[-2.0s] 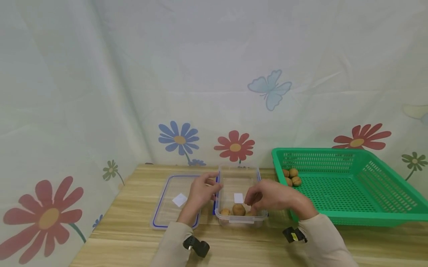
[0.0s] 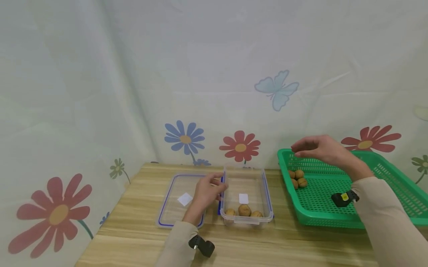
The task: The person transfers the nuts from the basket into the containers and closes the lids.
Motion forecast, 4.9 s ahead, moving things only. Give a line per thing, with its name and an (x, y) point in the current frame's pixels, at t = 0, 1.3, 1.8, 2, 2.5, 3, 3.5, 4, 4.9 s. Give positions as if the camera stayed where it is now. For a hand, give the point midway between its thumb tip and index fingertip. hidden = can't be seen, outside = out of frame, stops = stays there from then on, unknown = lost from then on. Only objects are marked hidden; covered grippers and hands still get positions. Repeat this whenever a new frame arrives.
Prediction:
golden brown walnut: (302, 182) (302, 182) (302, 182) (303, 184) (304, 185) (299, 171) (297, 162) (291, 160) (267, 169)
right hand: (287, 151) (295, 175) (294, 178) (295, 180) (296, 182) (293, 169) (290, 162) (285, 160) (262, 169)

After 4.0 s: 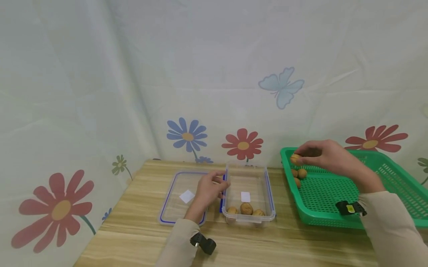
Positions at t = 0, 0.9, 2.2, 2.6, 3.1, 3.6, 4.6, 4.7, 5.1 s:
golden brown walnut: (295, 159) (269, 168) (242, 188) (239, 195) (235, 198) (233, 202) stops
right hand: (289, 159) (265, 168) (236, 185) (232, 192) (230, 195) (227, 198) (231, 194) (232, 192) (235, 186)

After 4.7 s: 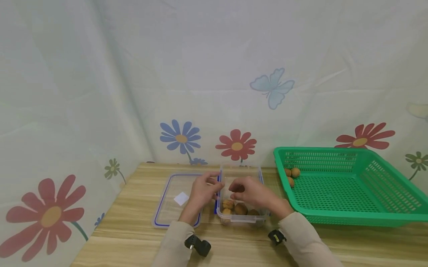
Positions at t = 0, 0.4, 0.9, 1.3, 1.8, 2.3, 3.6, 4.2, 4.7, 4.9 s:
right hand: (226, 193) (229, 187) (242, 173) (256, 157) (267, 150) (273, 151) (287, 163) (288, 173) (290, 172) (290, 166)

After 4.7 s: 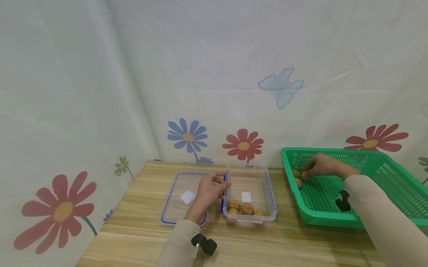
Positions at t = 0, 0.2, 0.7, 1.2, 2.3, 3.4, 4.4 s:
small brown walnut: (306, 175) (306, 169) (299, 156) (293, 150) (266, 173) (250, 200) (246, 211)
right hand: (297, 173) (297, 167) (291, 154) (285, 149) (260, 171) (243, 198) (239, 209)

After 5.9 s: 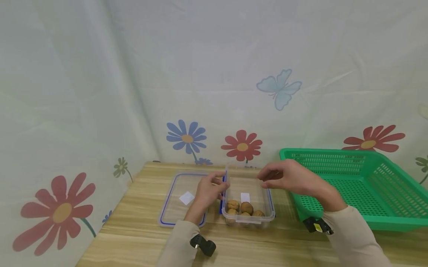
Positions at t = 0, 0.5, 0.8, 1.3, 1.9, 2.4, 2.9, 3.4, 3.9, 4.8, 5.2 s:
orange-brown walnut: (297, 183) (297, 183) (297, 183) (297, 183) (297, 183) (297, 183) (298, 184) (299, 186) (298, 185) (298, 169) (295, 161)
right hand: (254, 182) (272, 162) (278, 157) (284, 156) (287, 165) (290, 174) (289, 179) (290, 183) (290, 182) (291, 167) (288, 159)

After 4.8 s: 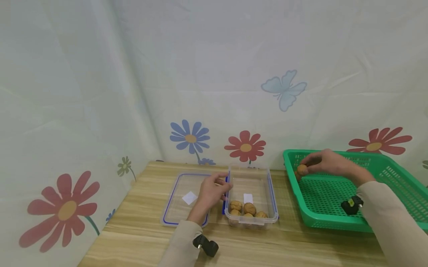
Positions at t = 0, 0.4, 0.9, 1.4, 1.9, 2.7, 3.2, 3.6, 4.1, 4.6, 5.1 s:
orange-brown walnut: (302, 170) (299, 162) (287, 160) (272, 165) (257, 173) (246, 182) (240, 191) (239, 193) (237, 194) stops
right hand: (294, 168) (291, 160) (282, 159) (267, 164) (253, 171) (242, 180) (234, 189) (233, 190) stops

